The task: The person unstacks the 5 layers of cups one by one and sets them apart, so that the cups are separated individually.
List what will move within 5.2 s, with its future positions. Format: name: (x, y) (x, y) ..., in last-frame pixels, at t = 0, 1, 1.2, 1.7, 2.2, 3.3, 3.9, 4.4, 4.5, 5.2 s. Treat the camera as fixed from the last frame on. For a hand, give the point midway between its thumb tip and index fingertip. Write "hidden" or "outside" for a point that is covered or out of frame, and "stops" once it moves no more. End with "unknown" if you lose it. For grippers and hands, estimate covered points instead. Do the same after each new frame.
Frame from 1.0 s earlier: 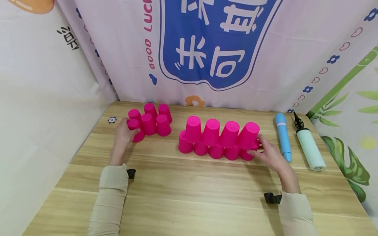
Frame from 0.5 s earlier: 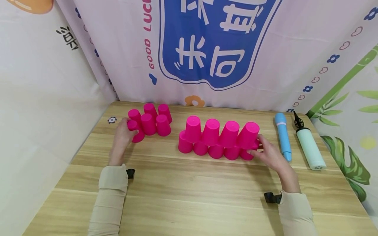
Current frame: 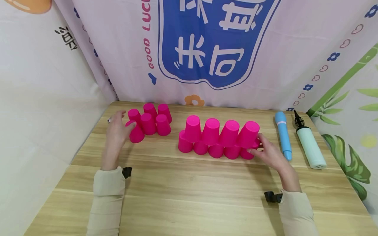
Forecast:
pink plastic cup: (193, 128) (193, 128) (193, 128) (193, 128) (183, 127) (166, 129) (163, 133) (162, 135) (164, 135) (173, 137)
left hand: (126, 118) (181, 120) (186, 121) (189, 123) (178, 122) (161, 123) (159, 126) (159, 128) (161, 128) (169, 131)

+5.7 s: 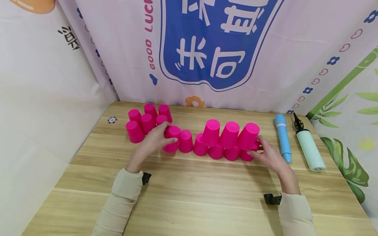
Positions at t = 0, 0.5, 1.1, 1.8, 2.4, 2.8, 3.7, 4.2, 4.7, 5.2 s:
pink plastic cup: (172, 139) (163, 140) (152, 139) (153, 136) (150, 136) stops
left hand: (168, 132) (161, 133) (149, 132) (146, 130) (144, 129) (144, 129) (143, 129) (144, 128) stops

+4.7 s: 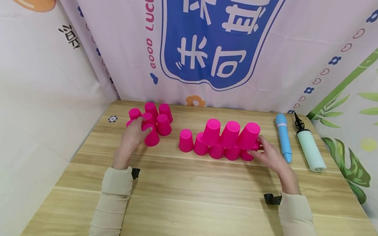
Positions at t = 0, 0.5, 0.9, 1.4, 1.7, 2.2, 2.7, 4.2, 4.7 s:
pink plastic cup: (212, 132) (212, 132) (212, 132) (212, 132) (212, 132) (212, 132) (211, 131) (142, 124) (130, 133)
left hand: (143, 125) (145, 125) (145, 127) (155, 121) (185, 122) (208, 122) (208, 125) (137, 116) (127, 125)

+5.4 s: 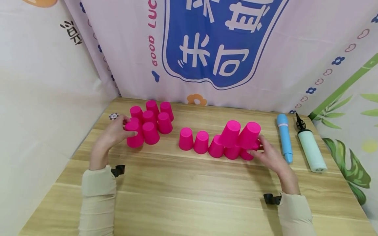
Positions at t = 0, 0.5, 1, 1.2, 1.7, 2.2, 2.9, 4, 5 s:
left hand: (129, 128) (129, 130) (129, 132) (129, 132) (127, 133) (126, 132) (126, 127) (181, 128) (227, 128)

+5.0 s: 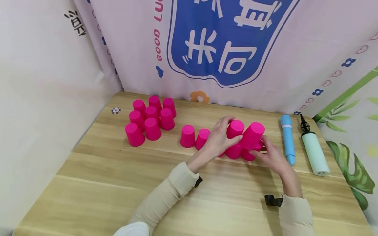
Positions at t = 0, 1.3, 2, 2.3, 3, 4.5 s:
pink plastic cup: (234, 132) (150, 132) (163, 139) stops
pink plastic cup: (252, 136) (252, 136) (252, 136) (252, 136) (252, 136) (218, 133)
left hand: (232, 127) (147, 128) (157, 132) (157, 134) (207, 126) (217, 129)

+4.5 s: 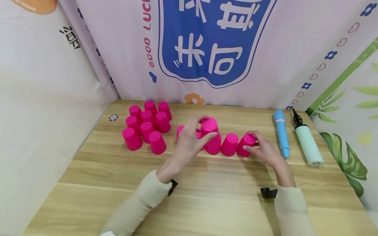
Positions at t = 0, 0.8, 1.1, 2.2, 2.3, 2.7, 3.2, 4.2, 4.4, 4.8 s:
pink plastic cup: (209, 130) (139, 148) (136, 149) (143, 147) stops
pink plastic cup: (180, 133) (180, 133) (180, 133) (180, 133) (180, 133) (180, 133) (180, 133) (180, 133) (186, 137) (185, 141)
left hand: (207, 126) (130, 142) (128, 144) (137, 141) (137, 141) (136, 142) (130, 134) (186, 131) (183, 132) (182, 136)

